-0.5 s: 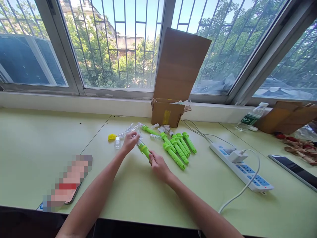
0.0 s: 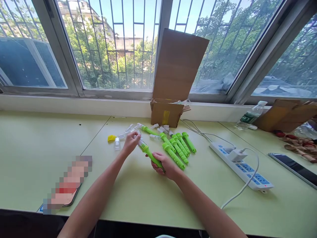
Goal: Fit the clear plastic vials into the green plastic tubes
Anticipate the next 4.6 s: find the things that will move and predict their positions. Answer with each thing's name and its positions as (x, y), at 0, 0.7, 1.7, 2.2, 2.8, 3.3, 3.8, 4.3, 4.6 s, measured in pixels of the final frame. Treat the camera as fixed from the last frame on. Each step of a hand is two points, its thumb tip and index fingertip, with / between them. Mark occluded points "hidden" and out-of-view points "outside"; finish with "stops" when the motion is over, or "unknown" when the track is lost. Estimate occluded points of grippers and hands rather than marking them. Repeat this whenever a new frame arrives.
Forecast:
green plastic tube: (153, 157) (155, 150) (154, 155) (154, 153) (153, 154) (152, 156) (154, 160) (155, 153) (152, 155)
left hand: (141, 136)/(139, 140) (143, 141)/(140, 148) (142, 141)/(137, 148) (141, 136)/(140, 147) (139, 139)/(136, 145) (141, 139)/(135, 145) (142, 138)/(137, 146) (143, 135)/(141, 144) (141, 139)/(136, 145)
right hand: (153, 154)/(148, 157) (157, 152)/(153, 147) (152, 155)/(148, 152) (153, 155)/(151, 148) (151, 155)/(150, 148) (151, 154)/(147, 157) (152, 154)/(150, 160) (152, 155)/(151, 148) (149, 155)/(146, 152)

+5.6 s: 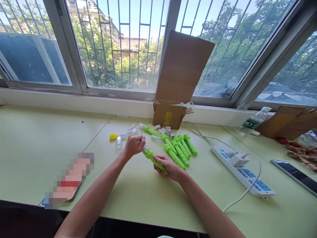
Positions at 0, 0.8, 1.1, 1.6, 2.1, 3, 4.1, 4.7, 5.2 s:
green plastic tube: (156, 162) (153, 153) (155, 154) (158, 152) (157, 150) (156, 148) (160, 134) (154, 135) (152, 136)
clear plastic vial: (145, 149) (145, 139) (150, 134) (153, 131) (149, 132) (144, 135) (148, 127) (144, 131) (143, 130)
left hand: (145, 139)/(139, 146) (146, 135)/(145, 134) (150, 139)/(149, 132) (152, 141)/(151, 135) (148, 138)/(149, 135) (147, 135)/(145, 139) (150, 143)/(149, 145) stops
right hand: (154, 157)/(154, 163) (154, 153)/(151, 149) (152, 154)/(151, 148) (156, 151)/(154, 146) (155, 152)/(155, 145) (158, 153)/(156, 145) (162, 137)/(160, 131) (156, 137)/(155, 133) (154, 138)/(152, 132)

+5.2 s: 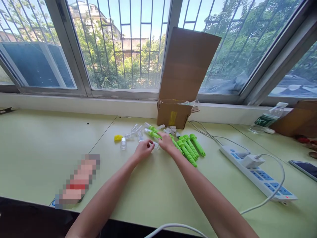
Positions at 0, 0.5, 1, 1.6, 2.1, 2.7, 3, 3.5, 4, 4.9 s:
green plastic tube: (188, 155) (188, 155) (188, 155) (188, 155) (188, 155) (183, 155) (183, 155) (182, 156) (182, 156) (166, 150)
small yellow plastic piece: hidden hidden hidden hidden hidden hidden hidden hidden (117, 134) (150, 139)
left hand: (154, 145)/(154, 146) (154, 146)/(154, 147) (155, 146)/(154, 147) (155, 147)/(155, 148) (154, 150)/(156, 151) (148, 140)/(146, 145) (137, 133)/(136, 135) (121, 133)/(119, 133) (120, 135)/(121, 130) (149, 139)/(150, 139)
right hand: (159, 138)/(157, 133) (159, 138)/(157, 133) (158, 136)/(157, 133) (164, 145)/(162, 141) (169, 146)/(167, 142) (174, 148)/(177, 148) (173, 150)/(175, 149) (172, 150)/(174, 149) (171, 151)/(174, 150) (164, 150)/(164, 143)

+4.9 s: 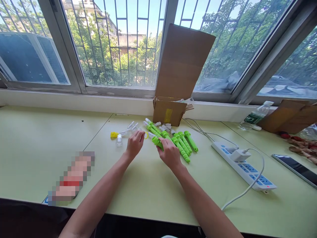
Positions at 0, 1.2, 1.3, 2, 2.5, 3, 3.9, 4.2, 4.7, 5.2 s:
green plastic tube: (160, 145) (159, 147) (159, 147) (159, 148) (160, 148) (162, 147) (163, 146) (164, 145) (165, 147) (166, 152)
small yellow plastic piece: (146, 136) (152, 140) (152, 141) (153, 143) (154, 141) (155, 141) (156, 139) stops
left hand: (144, 135)/(145, 136) (156, 144)/(155, 139) (157, 145)/(156, 140) (157, 146)/(153, 144) (157, 146)/(153, 145) (158, 146)/(154, 143) (158, 144)/(154, 142) stops

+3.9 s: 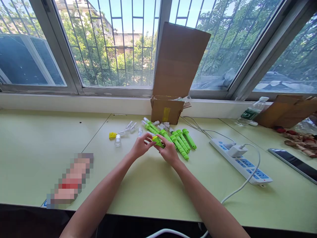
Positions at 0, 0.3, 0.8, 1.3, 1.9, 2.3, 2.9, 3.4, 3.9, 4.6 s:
green plastic tube: (160, 144) (160, 144) (161, 145) (162, 149) (163, 150) (167, 148) (158, 147) stops
small yellow plastic piece: (155, 138) (154, 138) (155, 137) (155, 137) (156, 136) (160, 146) (151, 142) (152, 142) (153, 142) (154, 141)
left hand: (156, 143)/(153, 140) (156, 143)/(153, 141) (157, 141)/(153, 140) (157, 141)/(153, 139) (157, 141)/(153, 139) (161, 147)/(159, 148) (154, 141)/(152, 141) stops

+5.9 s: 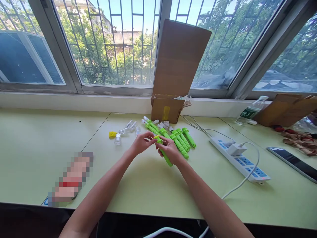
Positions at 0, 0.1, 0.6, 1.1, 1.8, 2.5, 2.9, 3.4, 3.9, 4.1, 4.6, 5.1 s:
green plastic tube: (163, 151) (163, 151) (169, 147) (162, 148) (160, 144) (158, 143) stops
small yellow plastic piece: (157, 137) (156, 137) (164, 131) (156, 137) (155, 138) (154, 136) stops
left hand: (157, 141)/(155, 139) (157, 141)/(155, 139) (162, 152)/(161, 149) (153, 140)/(154, 138) (157, 142)/(155, 138) (154, 140)/(154, 137) (154, 140)/(155, 137) (154, 139)/(153, 139) stops
right hand: (156, 144)/(154, 138) (156, 144)/(154, 138) (163, 138)/(162, 138) (156, 146)/(155, 136) (157, 145)/(157, 138) (156, 145)/(156, 135) (157, 145)/(157, 135) (156, 145)/(155, 136) (155, 144)/(156, 136) stops

